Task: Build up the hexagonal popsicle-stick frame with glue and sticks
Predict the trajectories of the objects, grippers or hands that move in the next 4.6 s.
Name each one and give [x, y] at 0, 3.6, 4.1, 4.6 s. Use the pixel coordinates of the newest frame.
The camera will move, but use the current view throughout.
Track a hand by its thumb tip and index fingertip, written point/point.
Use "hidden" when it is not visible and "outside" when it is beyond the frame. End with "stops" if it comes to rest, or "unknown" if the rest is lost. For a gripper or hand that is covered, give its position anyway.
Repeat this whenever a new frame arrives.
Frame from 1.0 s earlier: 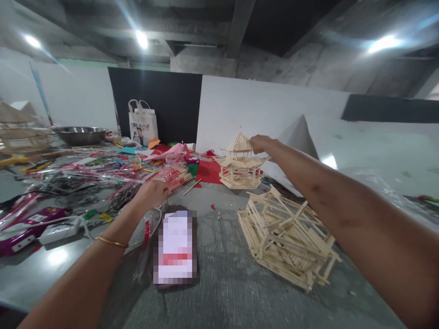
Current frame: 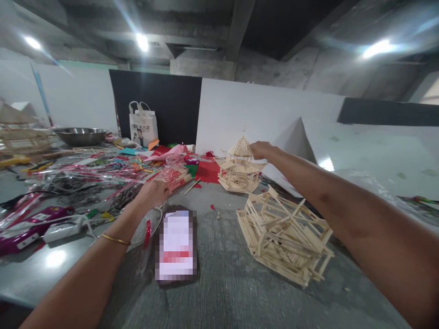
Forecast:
popsicle-stick pavilion with pointed tiered roof: [241, 167] [255, 153] [308, 98] hidden
left hand: [168, 190]/[167, 195] [233, 160]/[231, 163] [260, 126]/[251, 131] unknown
right hand: [250, 158]/[252, 154] [272, 123]/[273, 129] unknown

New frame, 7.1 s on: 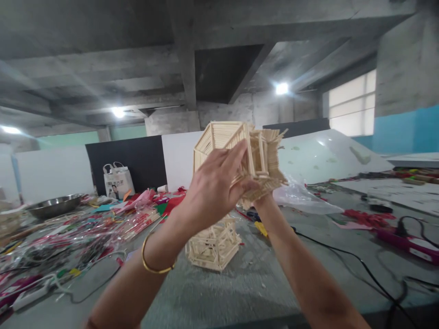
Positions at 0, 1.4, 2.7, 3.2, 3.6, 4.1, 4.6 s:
popsicle-stick pavilion with pointed tiered roof: [240, 161] [178, 167] [160, 182] [163, 179] [167, 162] [171, 178] [171, 178]
left hand: [260, 180]/[254, 144] [113, 207]/[129, 188] [152, 225]/[148, 219] [151, 221]/[150, 214] [145, 195]/[147, 193] [152, 187]/[159, 188] [153, 189]/[163, 191]

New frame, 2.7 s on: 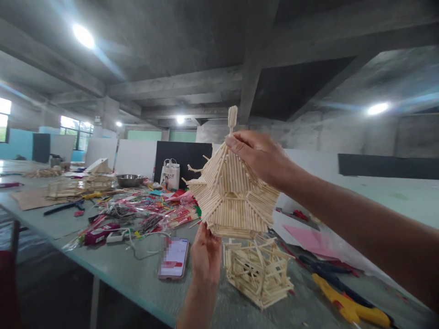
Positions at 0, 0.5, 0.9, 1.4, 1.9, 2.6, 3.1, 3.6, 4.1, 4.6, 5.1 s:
popsicle-stick pavilion with pointed tiered roof: [233, 190] [233, 188] [233, 172] [223, 187] [221, 187] [222, 186] [219, 181] [223, 181] [220, 182] [221, 184] [217, 188]
left hand: [205, 225]/[207, 218] [205, 221]/[209, 215] [202, 196]/[206, 195] [202, 189]/[208, 193] [201, 191]/[209, 196] [202, 190]/[208, 194] [198, 194]/[198, 188] [192, 198]/[191, 188] [194, 202]/[193, 193] [197, 204]/[195, 197] [199, 208]/[197, 201]
right hand: [221, 136]/[232, 154] [223, 152]/[230, 150] [230, 151]/[234, 142] [226, 179]/[229, 166] [223, 177]/[226, 169] [224, 176]/[227, 167] [237, 189]/[236, 168] [249, 190]/[253, 165] [248, 184]/[250, 160] [247, 184]/[246, 162] [229, 175]/[228, 161]

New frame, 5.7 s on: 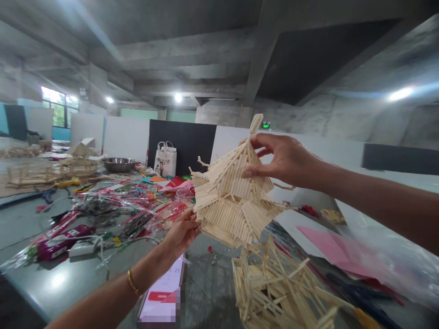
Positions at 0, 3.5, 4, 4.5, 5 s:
popsicle-stick pavilion with pointed tiered roof: [234, 195] hidden [233, 218] stops
right hand: [239, 172]/[241, 156] [311, 225]/[309, 214] outside outside outside

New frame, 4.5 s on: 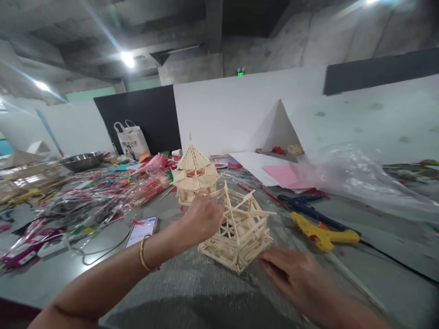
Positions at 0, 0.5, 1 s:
right hand: [266, 261]/[262, 272] [266, 265]/[261, 273] [262, 270]/[265, 282]

